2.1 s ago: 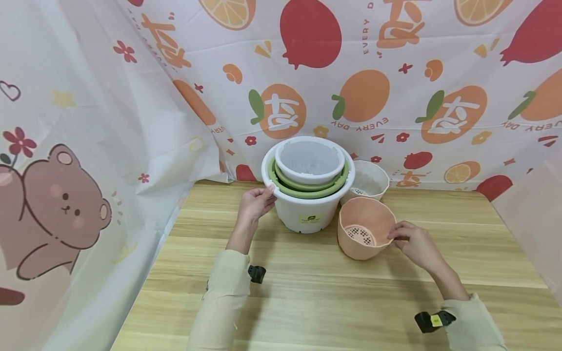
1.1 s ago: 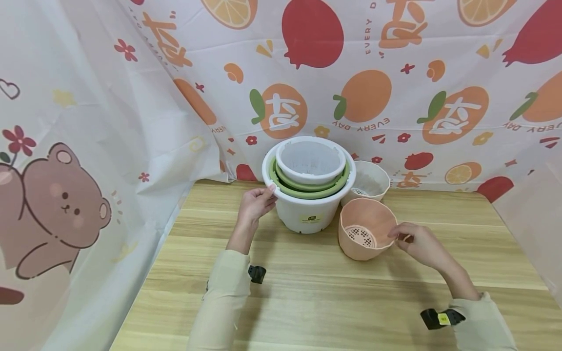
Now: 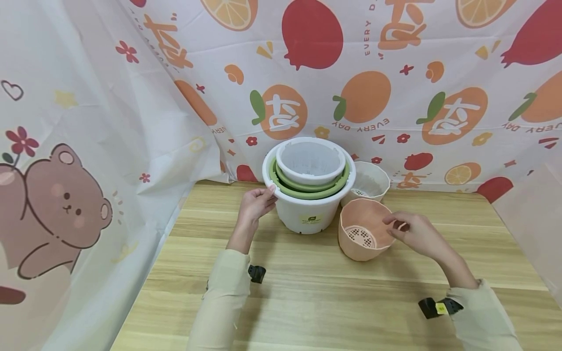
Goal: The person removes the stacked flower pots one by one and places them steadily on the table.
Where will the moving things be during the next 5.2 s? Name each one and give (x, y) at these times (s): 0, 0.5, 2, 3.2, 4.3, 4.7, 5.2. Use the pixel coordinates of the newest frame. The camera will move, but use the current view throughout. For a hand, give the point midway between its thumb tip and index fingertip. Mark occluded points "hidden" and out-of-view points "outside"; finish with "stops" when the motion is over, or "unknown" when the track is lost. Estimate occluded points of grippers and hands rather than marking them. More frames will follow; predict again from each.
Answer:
right hand: (374, 229) (366, 221) (343, 197) (320, 179) (314, 178) stops

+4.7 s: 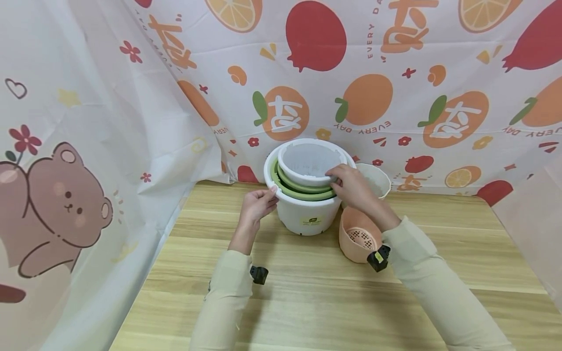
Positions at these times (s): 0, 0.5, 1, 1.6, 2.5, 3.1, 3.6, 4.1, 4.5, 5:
medium white plastic flower pot: (312, 166) (312, 165) (312, 165) (312, 164) (315, 160) (315, 154) (315, 148) (316, 143) (317, 140) (321, 138)
right hand: (314, 180) (314, 180) (313, 181) (314, 179) (316, 175) (319, 170) (321, 166) (325, 161) (328, 156) (333, 155)

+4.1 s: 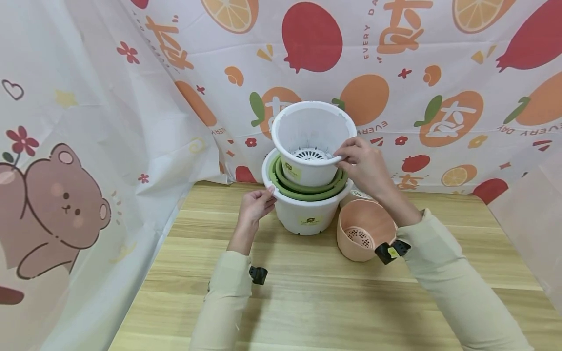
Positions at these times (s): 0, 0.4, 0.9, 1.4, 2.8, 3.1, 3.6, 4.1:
medium white plastic flower pot: (313, 143) (314, 140) (318, 138) (325, 144) (367, 150) (380, 153) (400, 156) (415, 164)
right hand: (322, 161) (326, 156) (330, 154) (338, 157) (382, 159) (396, 161) (417, 166) (431, 174)

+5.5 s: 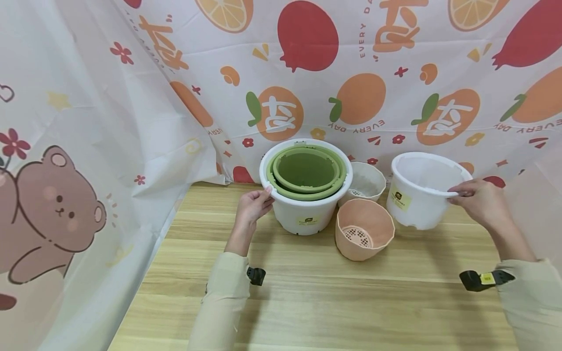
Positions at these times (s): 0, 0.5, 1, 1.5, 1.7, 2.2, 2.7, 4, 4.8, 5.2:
medium white plastic flower pot: (428, 190) (423, 197) (422, 204) (419, 205) (418, 204) (417, 201) (416, 197) stops
right hand: (438, 197) (432, 206) (429, 212) (424, 213) (423, 214) (421, 210) (419, 208) (416, 211) stops

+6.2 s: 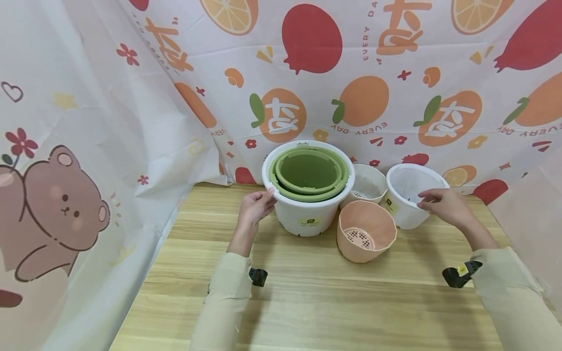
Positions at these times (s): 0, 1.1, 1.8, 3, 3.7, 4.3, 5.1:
right hand: (405, 202) (375, 190) (357, 177) (331, 174) (328, 174) stops

